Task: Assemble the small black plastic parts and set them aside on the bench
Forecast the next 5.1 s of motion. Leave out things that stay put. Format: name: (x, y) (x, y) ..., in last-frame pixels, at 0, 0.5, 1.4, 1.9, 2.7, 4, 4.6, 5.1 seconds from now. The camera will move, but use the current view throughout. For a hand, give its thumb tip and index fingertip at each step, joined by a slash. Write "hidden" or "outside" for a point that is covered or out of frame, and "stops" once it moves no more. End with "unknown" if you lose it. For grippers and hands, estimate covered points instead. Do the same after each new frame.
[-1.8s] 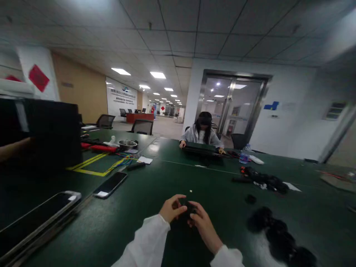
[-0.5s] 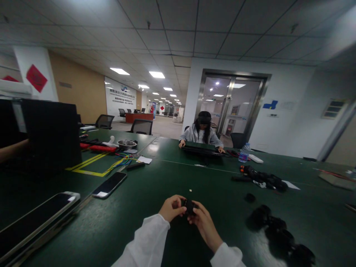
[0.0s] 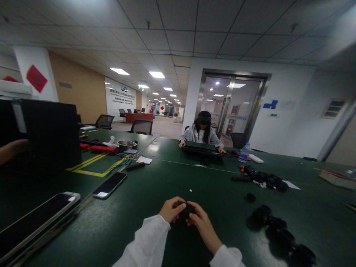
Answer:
left hand: (185, 204)/(185, 203) (185, 202)/(181, 212) (183, 201)/(183, 205) (185, 206)/(181, 208) (186, 208)/(182, 209) (187, 211)/(186, 200) stops

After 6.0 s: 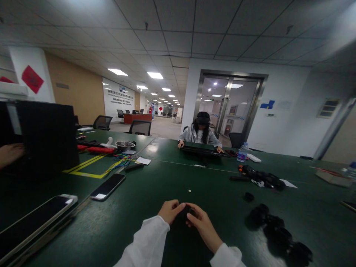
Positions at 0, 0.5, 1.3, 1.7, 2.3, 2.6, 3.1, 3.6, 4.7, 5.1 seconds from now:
round black plastic cap: (182, 212) (183, 209) (183, 207) (183, 209) (182, 203) (182, 204) (181, 211) (177, 209) stops
left hand: (184, 203)/(181, 211) (183, 201)/(183, 206) (184, 200)/(185, 200) (183, 203)/(180, 215) (185, 207)/(183, 199) (185, 212)/(182, 198) (182, 205)/(177, 217) (177, 209)/(178, 204) (179, 214)/(178, 203) (179, 215)/(178, 212)

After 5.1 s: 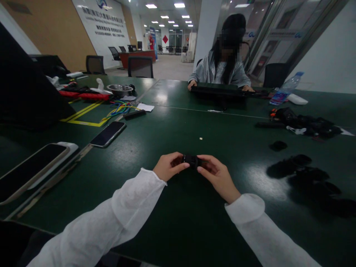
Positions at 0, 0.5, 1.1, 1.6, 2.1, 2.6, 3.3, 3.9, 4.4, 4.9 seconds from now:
left hand: (187, 165)/(186, 161) (189, 169)/(186, 158) (189, 168)/(187, 157) (188, 165)/(182, 164) (187, 165)/(187, 155) (188, 171)/(188, 155) (189, 169)/(192, 152) (188, 170)/(186, 161) (189, 172)/(186, 160) (188, 172)/(190, 154)

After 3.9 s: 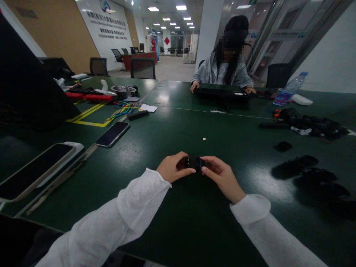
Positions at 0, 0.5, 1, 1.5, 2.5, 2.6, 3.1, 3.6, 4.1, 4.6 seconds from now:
left hand: (193, 170)/(190, 161) (193, 172)/(190, 160) (193, 172)/(194, 154) (189, 159)/(184, 169) (193, 168)/(186, 165) (192, 164)/(184, 169) (194, 171)/(193, 156) (193, 172)/(193, 155) (192, 163)/(182, 171) (192, 171)/(195, 156)

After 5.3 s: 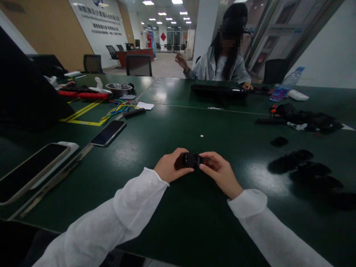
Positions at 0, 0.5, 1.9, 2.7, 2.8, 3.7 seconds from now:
black plastic housing: (196, 160) (206, 152) outside (343, 197) outside outside
round black plastic cap: (186, 159) (175, 155) (164, 138) (293, 164) outside outside
left hand: (191, 170)/(189, 155) (177, 144)/(177, 157) (158, 131)/(169, 142) (164, 136)/(173, 140) (159, 133)/(165, 136) (164, 140)/(166, 142)
right hand: (201, 166)/(201, 158) (213, 158)/(214, 149) (353, 153)/(351, 146) (302, 190)/(288, 178) outside outside

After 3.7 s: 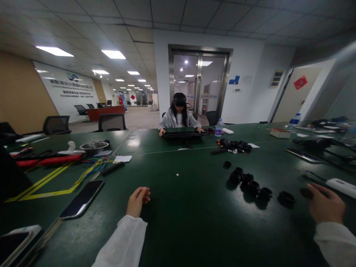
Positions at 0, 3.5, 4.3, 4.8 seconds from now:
right hand: (307, 185)/(304, 182) (274, 186)/(274, 179) (275, 186)/(276, 177) (277, 186)/(278, 178)

